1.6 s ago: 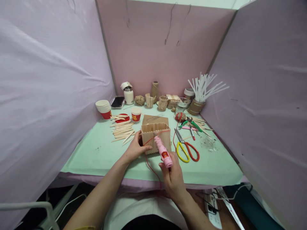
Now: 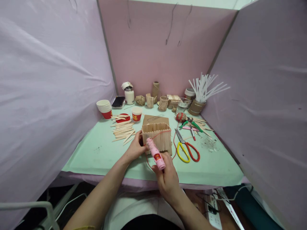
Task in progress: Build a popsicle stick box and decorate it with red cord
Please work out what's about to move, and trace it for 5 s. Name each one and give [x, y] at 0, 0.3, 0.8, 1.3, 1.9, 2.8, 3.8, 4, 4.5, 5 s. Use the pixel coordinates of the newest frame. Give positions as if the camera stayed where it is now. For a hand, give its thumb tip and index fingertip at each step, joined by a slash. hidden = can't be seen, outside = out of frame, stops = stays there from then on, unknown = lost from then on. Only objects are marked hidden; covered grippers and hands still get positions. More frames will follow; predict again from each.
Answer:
pink hot glue gun: [155, 154] [154, 154] [151, 155] [203, 146] [207, 153] [211, 158] stops
red cord: [150, 166] [149, 166] [148, 165] [155, 174] [157, 175] [158, 172] [153, 178] stops
left hand: [153, 146]/[148, 131] [152, 146]/[147, 131] [152, 146]/[146, 130] [153, 147]/[147, 130] [147, 146]/[141, 140] [148, 149]/[147, 148] [147, 143]/[146, 142] [146, 142]/[145, 141] [144, 141]/[145, 143] [143, 141]/[144, 141]
right hand: [155, 163]/[154, 157] [154, 162]/[153, 160] [151, 164]/[149, 161] [199, 152]/[201, 148] [199, 151]/[206, 146] [160, 154]/[159, 152] [169, 142]/[169, 140] [170, 137]/[168, 129] [165, 135]/[162, 135] [163, 137]/[162, 134]

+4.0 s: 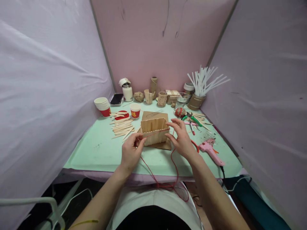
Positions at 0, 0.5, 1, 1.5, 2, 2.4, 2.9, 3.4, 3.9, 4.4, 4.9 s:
left hand: [144, 138]/[143, 137] [142, 137]/[143, 139] [142, 137]/[142, 138] [141, 136]/[142, 137] [141, 136]/[142, 132] stops
right hand: [168, 132]/[166, 124] [163, 131]/[161, 130] [161, 132]/[160, 130] [161, 132]/[159, 131] [161, 132]/[159, 132] [159, 132]/[158, 132] [157, 133]/[155, 132] [154, 133]/[153, 134] [152, 134]/[152, 134] [149, 134]/[149, 135] [146, 135]/[146, 136]

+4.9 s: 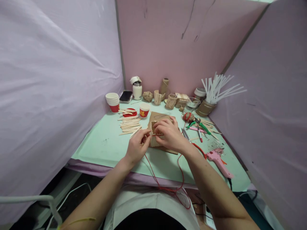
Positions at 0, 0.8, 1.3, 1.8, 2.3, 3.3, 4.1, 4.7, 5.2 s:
left hand: [150, 137]/[152, 132] [150, 137]/[149, 128] [158, 139]/[153, 120] [158, 134]/[156, 127] [159, 132]/[155, 123] [160, 137]/[153, 114] [170, 133]/[172, 128] [162, 132]/[165, 127] [158, 135]/[161, 125]
right hand: [157, 136]/[157, 137] [165, 137]/[167, 123] [172, 139]/[169, 129] [173, 137]/[173, 129] [175, 129]/[178, 123] [172, 136]/[170, 129] [174, 131]/[175, 134] [170, 132]/[171, 133] [165, 135]/[167, 132]

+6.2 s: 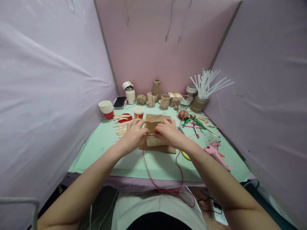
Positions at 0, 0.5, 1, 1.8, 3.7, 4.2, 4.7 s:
popsicle stick box: [156, 135] [160, 134] [162, 135] [162, 141] [155, 134] [158, 135] hidden
red cord: [150, 177] [150, 176] [150, 175] [152, 178] [155, 185] [153, 175] [153, 175]
left hand: [148, 135]/[149, 136] [158, 138]/[159, 130] [165, 135]/[167, 129] [153, 148]/[150, 130] [161, 154]/[148, 140] [153, 152]/[145, 134] unknown
right hand: [154, 134]/[156, 136] [174, 133]/[172, 128] [172, 134]/[171, 132] [171, 144]/[173, 128] [158, 153]/[165, 127] [176, 151]/[178, 133] [209, 155]/[218, 148]

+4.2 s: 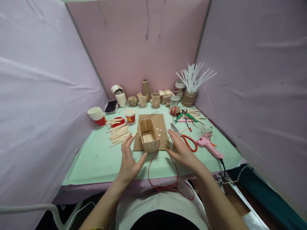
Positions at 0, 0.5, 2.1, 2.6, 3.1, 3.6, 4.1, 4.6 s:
popsicle stick box: [149, 135] hidden [141, 135] [143, 135] [145, 135] stops
pink hot glue gun: [208, 146] [207, 143] [188, 140] [176, 148] [171, 152] [166, 153] stops
red cord: [149, 175] [149, 175] [151, 173] [154, 171] [157, 168] stops
right hand: [169, 148]/[168, 130] [202, 147]/[210, 138] [188, 146]/[179, 142] [176, 156]/[167, 151] [171, 165]/[163, 155] [168, 166]/[161, 155] stops

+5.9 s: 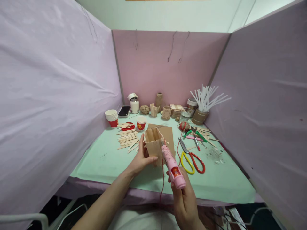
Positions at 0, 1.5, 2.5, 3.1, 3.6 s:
pink hot glue gun: [173, 167] [166, 170] [161, 172] [210, 157] [215, 163]
red cord: [164, 181] [162, 189] [160, 196] [170, 186] [170, 186]
right hand: [175, 181]/[169, 169] [169, 184]/[163, 171] [165, 185]/[158, 174] [207, 165]/[207, 159] [204, 163]/[211, 158]

